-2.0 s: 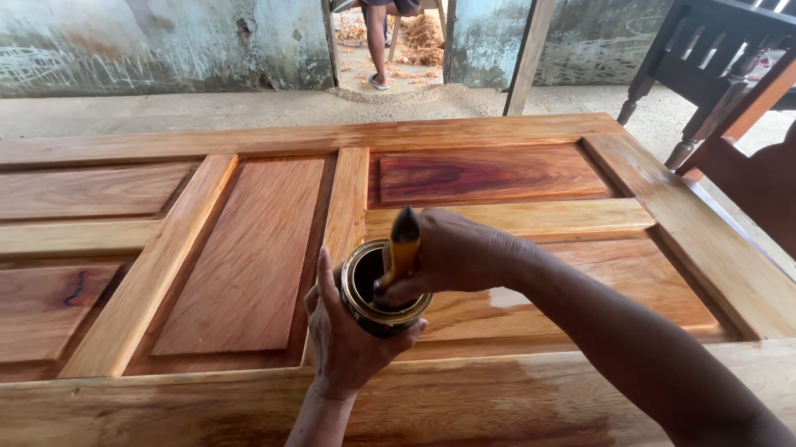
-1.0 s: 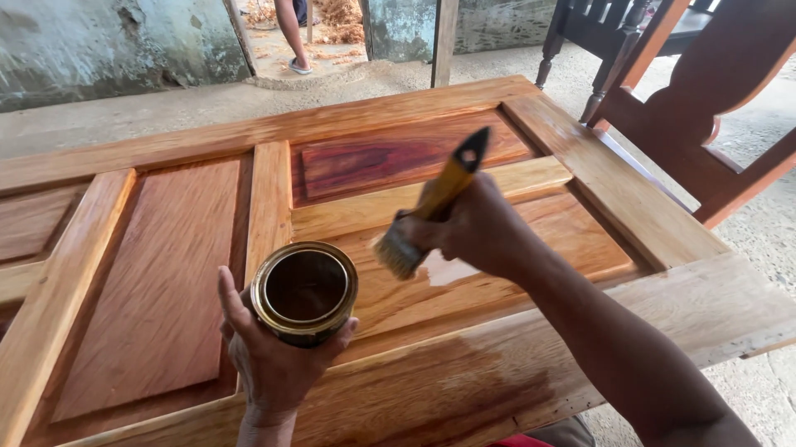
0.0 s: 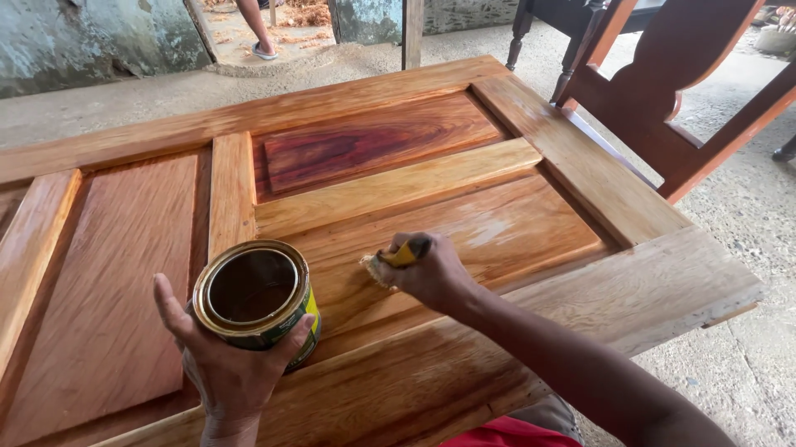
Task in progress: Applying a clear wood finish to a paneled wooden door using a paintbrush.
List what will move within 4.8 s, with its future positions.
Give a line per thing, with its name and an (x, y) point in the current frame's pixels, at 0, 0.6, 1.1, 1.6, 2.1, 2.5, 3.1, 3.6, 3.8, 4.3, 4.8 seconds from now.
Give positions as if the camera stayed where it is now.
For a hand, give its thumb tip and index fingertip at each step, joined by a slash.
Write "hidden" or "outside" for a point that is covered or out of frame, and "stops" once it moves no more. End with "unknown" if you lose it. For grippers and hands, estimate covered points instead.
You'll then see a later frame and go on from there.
open green and yellow can of wood finish: (256, 303) (259, 303) (260, 301) (257, 304) (259, 304) (255, 306) (262, 301) (258, 306) (259, 305) (254, 305) (172, 313)
paintbrush with yellow and black handle: (397, 257) (516, 222) (511, 211) (417, 233) (507, 186) (390, 230) (493, 189) (536, 168) (539, 158) (426, 224) (426, 253)
left hand: (308, 320)/(153, 286) (312, 322)/(157, 286) (302, 323)/(162, 281) (303, 328)/(160, 285) (308, 326)/(156, 291) (300, 327)/(159, 283) (303, 326)/(168, 280) (297, 331)/(174, 279) (295, 325)/(161, 282) (300, 330)/(154, 288) (239, 325)/(68, 346)
right hand: (385, 263)/(397, 259) (499, 222)/(503, 226) (504, 213)/(509, 213) (406, 239)/(418, 239) (490, 196)/(500, 199) (384, 237)/(395, 234) (468, 196)/(491, 195) (517, 169)/(527, 178) (526, 167)/(538, 168) (419, 224)/(427, 220) (418, 249)/(424, 252)

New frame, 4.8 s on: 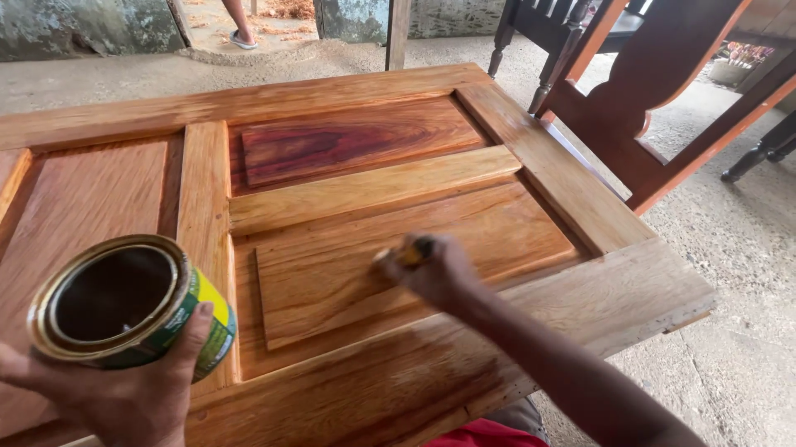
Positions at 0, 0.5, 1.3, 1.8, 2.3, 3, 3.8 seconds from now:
open green and yellow can of wood finish: (132, 310) (128, 309) (140, 309) (155, 295) (150, 292) (154, 293) (170, 295)
paintbrush with yellow and black handle: (405, 255) (550, 234) (479, 213) (382, 208) (507, 161) (495, 148) (454, 268)
left hand: (207, 324)/(6, 345) (194, 320)/(60, 326) (201, 317)/(22, 326) (215, 310)/(35, 308) (203, 308)/(57, 300) (211, 308)/(124, 290) (209, 302)/(174, 293)
right hand: (398, 249)/(403, 253) (526, 240)/(533, 242) (467, 209)/(477, 194) (367, 218)/(381, 214) (484, 170)/(491, 167) (493, 164)/(488, 157) (450, 286)/(437, 276)

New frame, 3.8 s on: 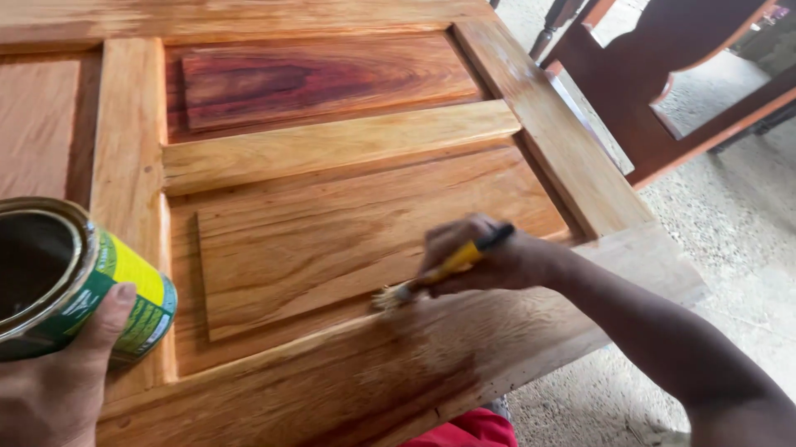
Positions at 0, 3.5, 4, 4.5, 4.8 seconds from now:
open green and yellow can of wood finish: (68, 286) hidden hidden (118, 283) (88, 281)
paintbrush with yellow and black handle: (442, 268) (521, 269) (610, 228) (454, 275) (516, 257)
right hand: (436, 290)/(421, 276) (514, 277)/(530, 283) (581, 236)/(587, 243) (437, 291)/(450, 290) (493, 266)/(504, 269)

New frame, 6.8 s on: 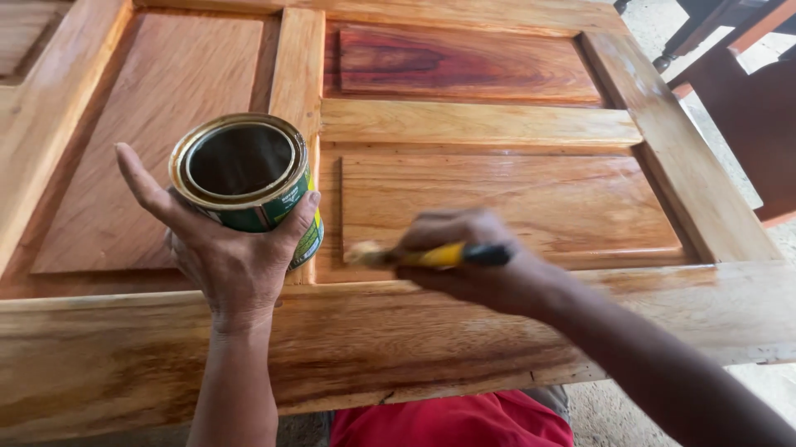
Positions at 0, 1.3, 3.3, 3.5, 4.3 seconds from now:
open green and yellow can of wood finish: (246, 186) (296, 199) hidden (539, 247) (560, 248)
paintbrush with yellow and black handle: (429, 256) (628, 366) outside (705, 234) hidden
left hand: (301, 212)/(128, 178) (318, 214)/(288, 178) unknown
right hand: (403, 277)/(401, 261) (594, 369)/(600, 367) outside (622, 245)/(636, 225) unknown

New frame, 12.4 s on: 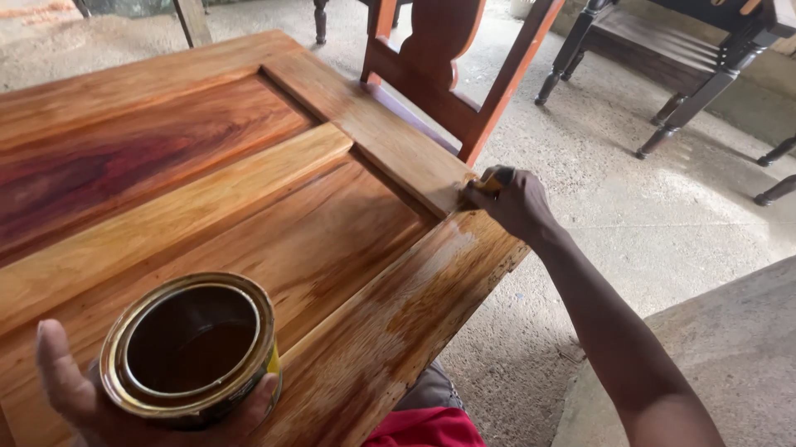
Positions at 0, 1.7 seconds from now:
paintbrush with yellow and black handle: (485, 186) (438, 391)
right hand: (470, 191)/(481, 196) (395, 394)/(413, 388)

